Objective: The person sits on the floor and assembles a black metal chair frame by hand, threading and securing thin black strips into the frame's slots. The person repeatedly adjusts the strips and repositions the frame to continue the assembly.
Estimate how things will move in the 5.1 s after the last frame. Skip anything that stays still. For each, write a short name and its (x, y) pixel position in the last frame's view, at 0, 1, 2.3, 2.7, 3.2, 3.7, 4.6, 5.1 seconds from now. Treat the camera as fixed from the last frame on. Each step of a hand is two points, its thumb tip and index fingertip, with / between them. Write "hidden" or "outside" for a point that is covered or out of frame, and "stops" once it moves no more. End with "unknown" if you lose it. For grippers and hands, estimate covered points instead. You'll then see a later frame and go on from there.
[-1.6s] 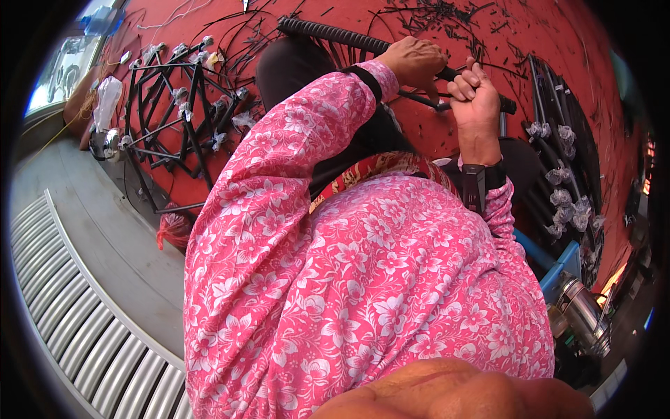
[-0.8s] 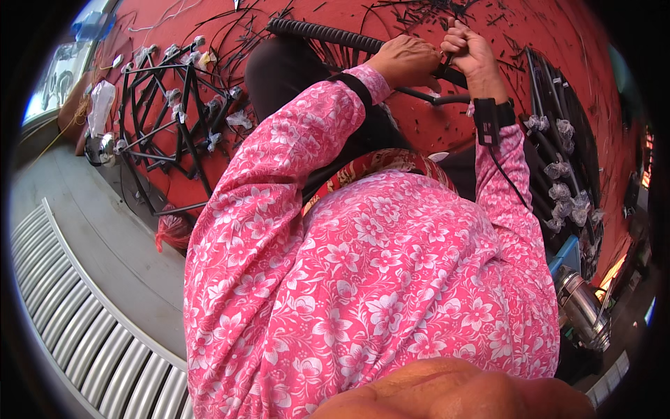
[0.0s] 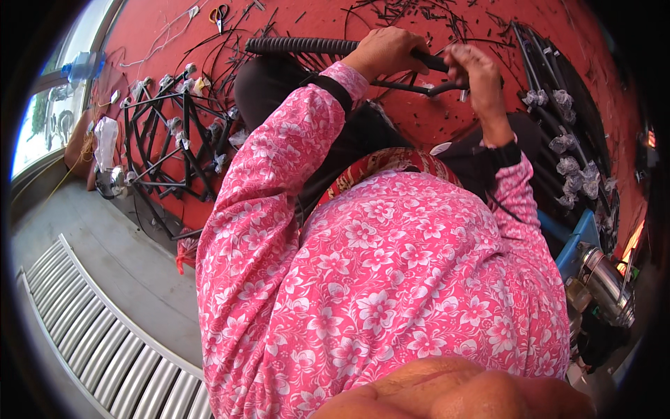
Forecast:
black metal chair frame with woven strips: (368, 63) (369, 61) (382, 61) (379, 60) (381, 56) (373, 55) (397, 30) outside
left hand: (425, 70)/(424, 52) (427, 69)/(420, 53) (425, 60)/(423, 45) (425, 57)/(420, 48) (427, 42)/(425, 38) (412, 58)/(418, 36) outside unknown
right hand: (455, 49)/(445, 49) (437, 49)/(432, 46) (445, 31)/(440, 23) (428, 58)/(434, 40) (423, 55)/(432, 38) (423, 53)/(429, 36) (480, 105)/(481, 106) (543, 88)/(538, 75)

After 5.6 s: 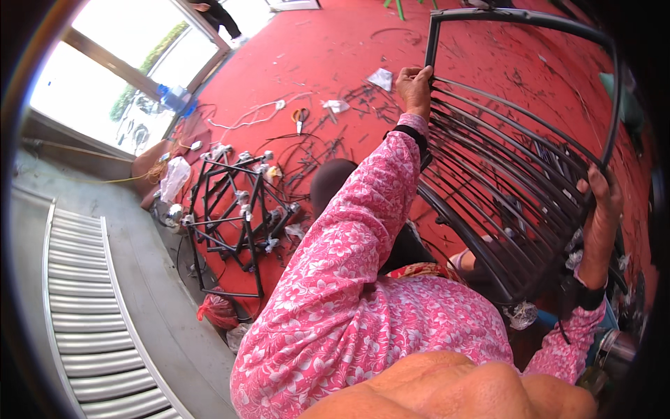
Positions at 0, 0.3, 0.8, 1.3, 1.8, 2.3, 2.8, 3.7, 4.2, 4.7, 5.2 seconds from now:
black metal chair frame with woven strips: (508, 157) (501, 223) (507, 281) (508, 283) (511, 315) (523, 317) (533, 316) (534, 316) (534, 315) (534, 319) (533, 308)
grey staple gun: (517, 209) (517, 209) (517, 209) (517, 209) (517, 209) (551, 258) (559, 240) (520, 227) (518, 229) (515, 234) (533, 234)
left hand: (427, 69)/(422, 72) (455, 148)/(451, 151) (477, 225)/(472, 229) (483, 233)/(478, 235) (490, 235)/(483, 235) (494, 238)/(487, 241) (494, 237)/(490, 240) (496, 237)/(491, 240) (496, 238)/(491, 241) (495, 239)/(490, 241) (482, 244)/(475, 246)
right hand: (593, 170)/(589, 165) (563, 174)/(562, 180) (560, 207)/(560, 215) (546, 231)/(548, 236) (557, 250)/(551, 259) (538, 291)/(558, 286) (553, 274)/(557, 280) (519, 263)/(524, 260) (521, 263)/(525, 250) (518, 258)/(523, 245) (536, 257)/(545, 248)

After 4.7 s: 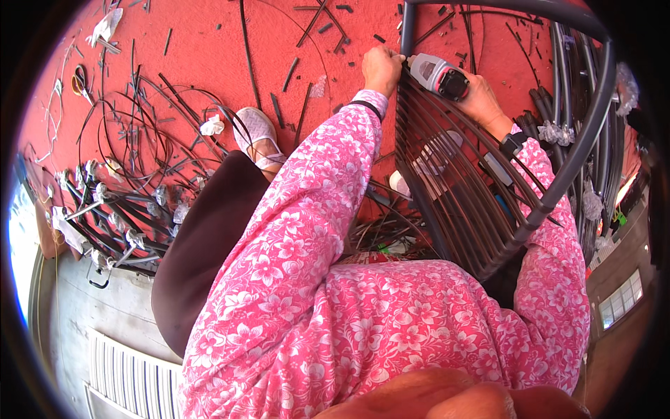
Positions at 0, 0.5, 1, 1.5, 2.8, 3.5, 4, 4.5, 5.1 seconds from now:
black metal chair frame with woven strips: (476, 152) (471, 134) (412, 90) (335, 1) (327, 22) (309, 14) outside outside outside
grey staple gun: (441, 79) (459, 56) (434, 24) stops
yellow-handled cutting pliers: hidden hidden hidden (447, 154) hidden (398, 142) (424, 101) (452, 103) (433, 97)
left hand: (403, 57)/(395, 59) (384, 63)/(376, 65) (392, 6)/outside outside outside outside outside outside outside
right hand: (445, 92)/(448, 72) (465, 76)/(473, 62) (519, 62)/(496, 38) (505, 151)/(516, 147) (397, 122)/(390, 124) (397, 144)/(395, 139) (433, 111)/(429, 109) (465, 137)/(452, 122) (446, 136)/(447, 112)

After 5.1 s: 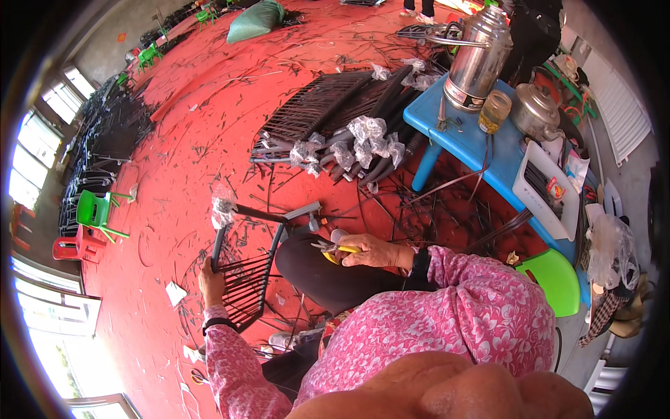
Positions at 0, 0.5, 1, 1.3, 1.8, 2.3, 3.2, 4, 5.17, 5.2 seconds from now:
black metal chair frame with woven strips: (243, 272) (231, 294) (234, 296) (234, 295) (233, 296) (233, 294) (230, 294) (235, 288) (229, 269) (229, 269)
yellow-handled cutting pliers: (334, 250) (334, 257) (332, 271) (334, 269) (336, 266) (336, 266) (336, 264) (321, 214) (285, 274) (285, 274)
left hand: (216, 268)/(213, 260) (223, 281)/(226, 273) (241, 278)/(231, 272) (219, 262)/(227, 273) (221, 262)/(221, 274) (220, 261)/(221, 272) (219, 260)/(220, 271) (221, 253)/(222, 265) (212, 228)/(213, 246) (212, 228)/(213, 245)
right hand: (344, 262)/(333, 252) (339, 274)/(326, 256) (340, 288)/(322, 256) (340, 287)/(324, 252) (342, 283)/(326, 247) (340, 281)/(326, 246) (341, 280)/(328, 244) (328, 223)/(326, 215) (295, 273)/(288, 265) (295, 271)/(288, 264)

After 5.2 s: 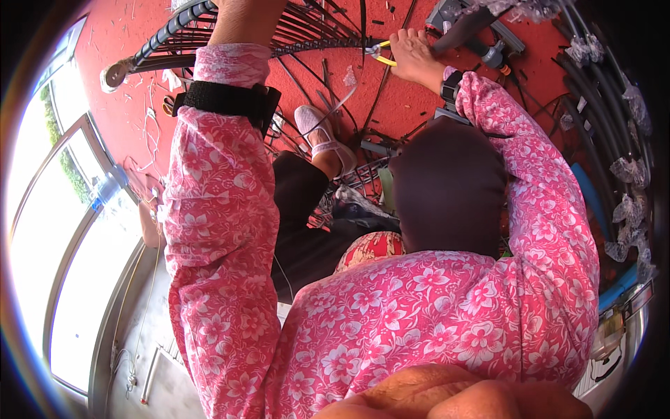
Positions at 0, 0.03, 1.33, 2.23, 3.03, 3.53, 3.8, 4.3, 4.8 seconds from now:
black metal chair frame with woven strips: (293, 26) (291, 28) (307, 28) (312, 28) (296, 41) (281, 57) (265, 63) (286, 71) (282, 65)
yellow-handled cutting pliers: (383, 52) (383, 53) (385, 47) (384, 47) (501, 114) (534, 172) stops
thin black strip offcut: hidden hidden hidden (357, 10) (355, 30) outside outside (178, 88) (161, 165)
left hand: outside outside outside outside outside outside/(325, 1) outside (262, 60)/(261, 52) (140, 198)/(145, 197)
right hand: (397, 62)/(397, 41) (399, 60)/(399, 40) (407, 53)/(404, 41) (400, 46)/(399, 41) (501, 130)/(504, 103) (488, 62)/outside (373, 53)/(365, 9) (383, 57)/(383, 28) (383, 58)/(391, 33)

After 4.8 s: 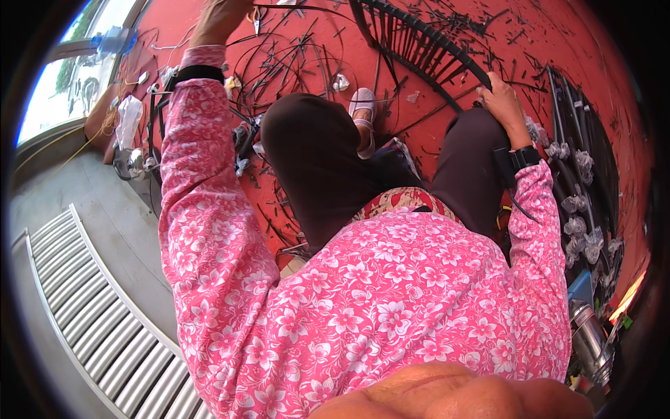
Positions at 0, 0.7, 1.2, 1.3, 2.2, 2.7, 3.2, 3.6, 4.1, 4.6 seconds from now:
black metal chair frame with woven strips: (424, 50) (464, 42) (488, 53) (491, 74) (481, 115) (481, 116) (477, 116) (468, 127) (466, 113) (488, 101)
thin black strip offcut: (298, 8) (251, 82) hidden hidden hidden hidden hidden hidden hidden hidden
thin black strip: hidden hidden hidden hidden hidden hidden hidden (360, 65) (315, 132) (275, 204)
left hand: (245, 6)/(245, 10) (200, 67)/(196, 58) (414, 94)/(412, 57) (444, 151)/(443, 102) (500, 174)/(495, 167) (417, 106)/(411, 103) (375, 77)/(373, 74) (366, 62)/(365, 67) outside (290, 231)/(291, 228)
right hand: (478, 87)/(487, 81) (523, 53)/(528, 43) outside (540, 7)/(542, 9) (503, 72)/(528, 60) (507, 84)/(522, 66) (502, 80)/(520, 57) (487, 65)/(507, 48) (492, 64)/(507, 49) (505, 69)/(515, 53)

